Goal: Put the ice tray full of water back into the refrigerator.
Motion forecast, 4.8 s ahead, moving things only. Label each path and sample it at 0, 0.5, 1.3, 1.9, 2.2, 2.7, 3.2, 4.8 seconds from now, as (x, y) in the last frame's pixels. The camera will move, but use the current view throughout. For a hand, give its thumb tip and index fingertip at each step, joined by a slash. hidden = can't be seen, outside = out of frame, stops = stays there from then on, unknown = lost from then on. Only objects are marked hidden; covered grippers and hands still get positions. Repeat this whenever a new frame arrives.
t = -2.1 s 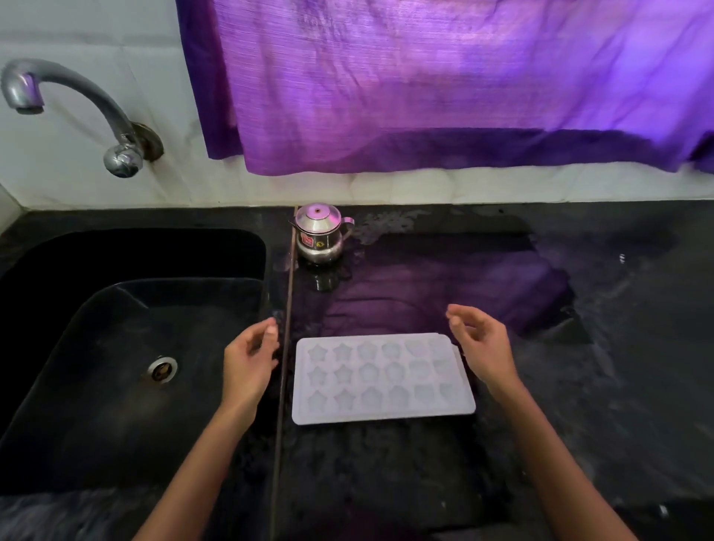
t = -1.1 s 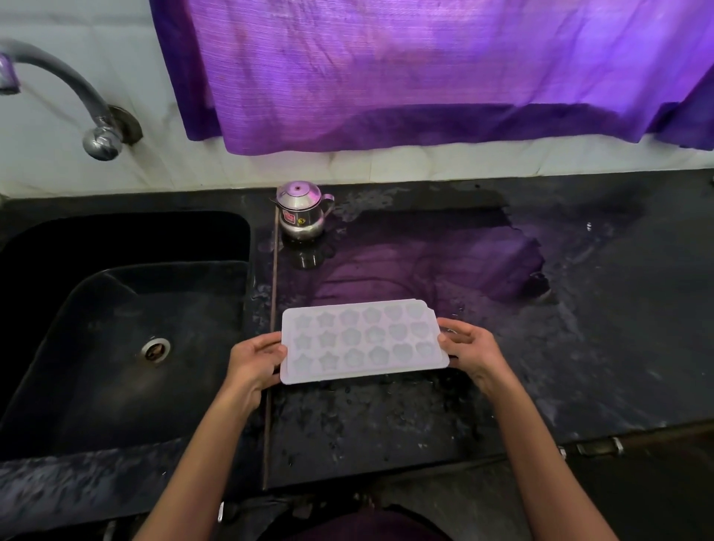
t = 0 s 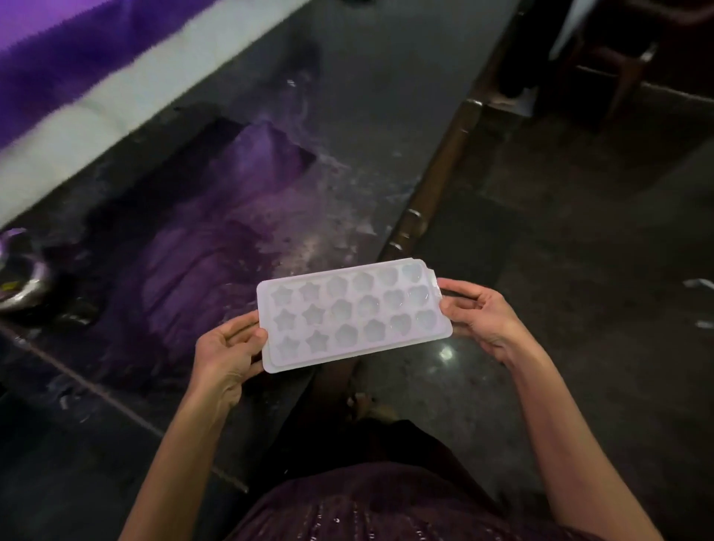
white ice cube tray: (354, 313) (493, 391) outside outside outside outside outside hidden
left hand: (270, 329)/(269, 312) (411, 345)/(416, 330) (686, 447)/(695, 440) outside outside outside outside unknown
right hand: (443, 313)/(440, 290) (587, 456)/(600, 433) outside outside outside outside unknown

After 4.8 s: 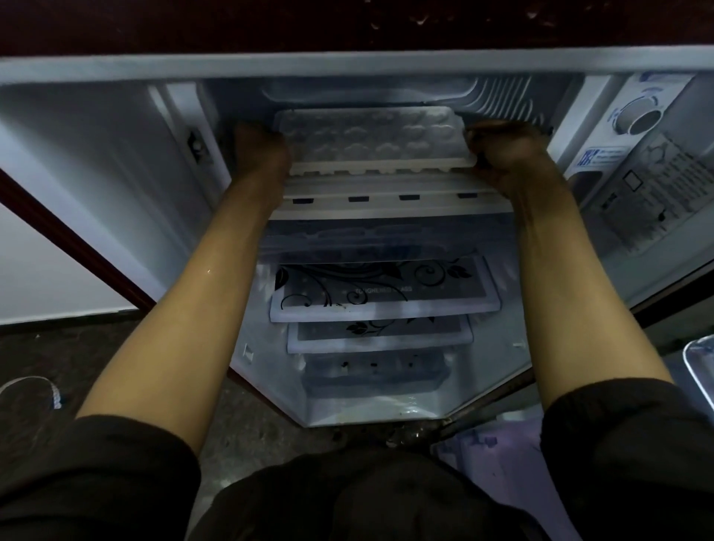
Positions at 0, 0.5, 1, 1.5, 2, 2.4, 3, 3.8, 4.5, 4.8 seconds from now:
maroon refrigerator door: (669, 385) (669, 385) (669, 385) (669, 385) (669, 385) (669, 385) (669, 385) (683, 505) (570, 506) (527, 494)

